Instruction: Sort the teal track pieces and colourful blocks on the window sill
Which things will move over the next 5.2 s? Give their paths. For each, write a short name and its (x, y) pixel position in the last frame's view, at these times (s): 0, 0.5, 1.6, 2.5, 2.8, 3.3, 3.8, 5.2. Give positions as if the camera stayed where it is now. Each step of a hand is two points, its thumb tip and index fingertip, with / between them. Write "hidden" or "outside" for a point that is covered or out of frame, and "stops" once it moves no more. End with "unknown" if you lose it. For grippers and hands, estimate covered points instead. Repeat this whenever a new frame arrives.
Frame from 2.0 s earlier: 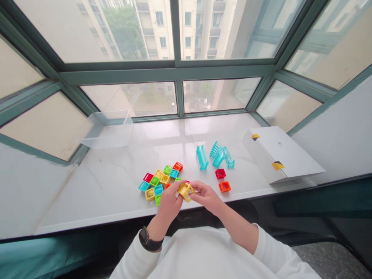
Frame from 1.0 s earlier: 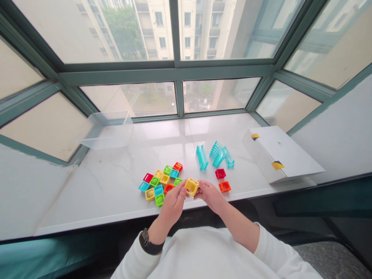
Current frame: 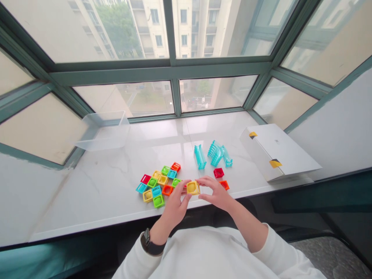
yellow block: (192, 188) (203, 178) (203, 175) stops
red block: (184, 188) (184, 188) (184, 188) (183, 186) (183, 186) (187, 190) (193, 183) (191, 187)
left hand: (191, 193)/(191, 181) (186, 191)/(182, 177) (175, 190)/(173, 180) (177, 191)/(179, 181) (177, 195)/(179, 181) (177, 195)/(179, 181) (183, 188)/(183, 179) (194, 194)/(188, 181)
right hand: (199, 195)/(195, 181) (208, 182)/(205, 173) (206, 177)/(202, 173) (185, 192)/(183, 181) (185, 191)/(183, 182) (188, 194)/(187, 185) (195, 191)/(195, 178) (195, 187)/(191, 181)

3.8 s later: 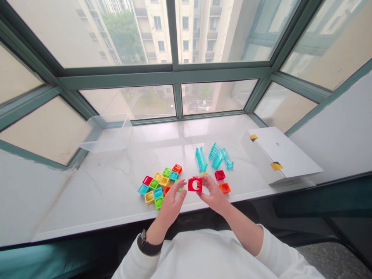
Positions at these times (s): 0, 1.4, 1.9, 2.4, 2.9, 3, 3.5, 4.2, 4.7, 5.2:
red block: (195, 184) (193, 188) (195, 183) (209, 178) (228, 170) (226, 170) (224, 171) (223, 171) (222, 173) (222, 175)
left hand: (185, 190)/(185, 180) (196, 195)/(190, 182) (189, 183)/(188, 180) (199, 180)/(200, 180) (220, 181)/(219, 181) (218, 177)/(216, 177) (218, 173)/(217, 171) (216, 171)/(220, 172) (195, 170)/(201, 170) (166, 191)/(165, 183)
right hand: (197, 192)/(197, 180) (197, 189)/(193, 182) (196, 193)/(196, 175) (206, 184)/(209, 170) (224, 175)/(229, 164) (223, 176)/(227, 165) (220, 175)/(223, 165) (221, 176)/(222, 166) (220, 177)/(224, 165) (210, 180)/(208, 173)

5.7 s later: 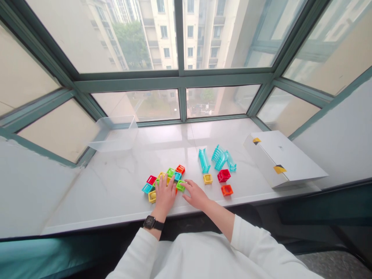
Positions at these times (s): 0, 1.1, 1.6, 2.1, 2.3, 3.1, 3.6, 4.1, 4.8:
green block: (181, 186) (196, 188) (198, 188) (200, 189) (200, 189) (200, 192) (207, 189) (214, 194) (214, 190)
orange block: (181, 170) (186, 181) stops
light blue block: (178, 177) (181, 187) stops
left hand: (174, 185)/(174, 176) (179, 186)/(178, 187) (190, 194)/(189, 187) (196, 195)/(197, 195) (196, 195)/(199, 194) (193, 191)/(196, 190) (201, 197)/(200, 184) (209, 203)/(208, 192) (207, 198)/(208, 189)
right hand: (184, 196)/(180, 185) (199, 195)/(200, 184) (201, 195)/(200, 184) (201, 197)/(201, 184) (202, 198)/(202, 184) (204, 198)/(203, 184) (209, 195)/(208, 182) (218, 200)/(213, 189) (216, 196)/(212, 187)

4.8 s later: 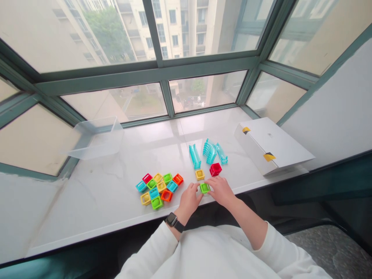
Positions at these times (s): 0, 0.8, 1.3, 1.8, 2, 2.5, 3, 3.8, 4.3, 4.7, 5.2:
orange block: (178, 180) (178, 180) (178, 180) (178, 180) (178, 180) (178, 180) (181, 185) (190, 183) (188, 191) (190, 196) (190, 196)
left hand: (201, 194)/(201, 186) (200, 194)/(200, 186) (199, 197)/(197, 185) (158, 190)/(157, 183) (157, 190)/(157, 184) (171, 186)/(168, 181) (170, 188)/(169, 185) (169, 186)/(167, 180) (181, 201)/(180, 190) (188, 208)/(188, 199) (186, 207)/(187, 199)
right hand: (209, 191)/(205, 183) (208, 191)/(204, 183) (209, 191)/(204, 183) (206, 189)/(202, 182) (198, 189)/(194, 183) (182, 188)/(179, 180) (186, 186)/(184, 187) (196, 184)/(198, 184) (188, 192)/(189, 186) (185, 195)/(187, 190) (183, 201)/(185, 194)

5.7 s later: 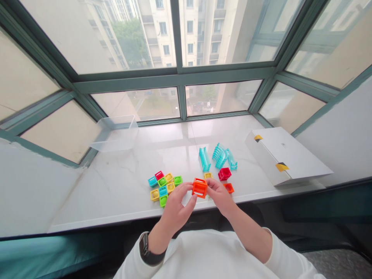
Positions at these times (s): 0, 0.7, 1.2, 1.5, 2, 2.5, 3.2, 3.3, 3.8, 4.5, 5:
orange block: (200, 188) (214, 180) (235, 185) (241, 183) (232, 186) (232, 185) (232, 185) (232, 185) (233, 186) (230, 189) (230, 189)
left hand: (195, 195)/(198, 189) (212, 187)/(213, 185) (229, 191)/(224, 183) (227, 193)/(226, 181) (225, 192)/(224, 181) (225, 192)/(224, 185) (226, 191)/(225, 184) (226, 191)/(224, 185) (221, 187)/(219, 181) (164, 187)/(166, 183) (173, 186)/(175, 181)
right hand: (202, 185)/(201, 188) (212, 188)/(212, 174) (235, 191)/(233, 179) (239, 189)/(236, 178) (235, 191)/(230, 180) (234, 191)/(229, 180) (234, 190)/(229, 180) (234, 191)/(229, 180) (235, 191)/(229, 179) (219, 186)/(213, 180) (187, 198)/(182, 190)

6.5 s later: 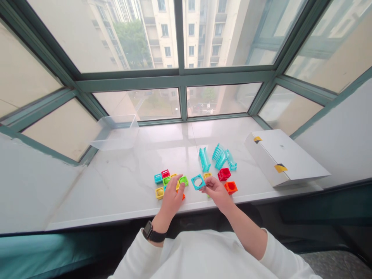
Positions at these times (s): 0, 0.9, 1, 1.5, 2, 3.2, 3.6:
light blue block: (198, 182) (193, 187) (193, 187) (195, 185) (194, 192) (245, 178) (239, 180)
left hand: (182, 184)/(183, 176) (194, 190)/(189, 182) (194, 190)/(190, 182) (195, 189)/(190, 179) (200, 189)/(198, 180) (188, 185)/(185, 183) (185, 185)/(183, 184)
right hand: (201, 186)/(204, 185) (199, 191)/(198, 188) (200, 192)/(199, 188) (201, 191)/(203, 187) (201, 195)/(199, 180) (249, 182)/(245, 172) (244, 185)/(238, 175)

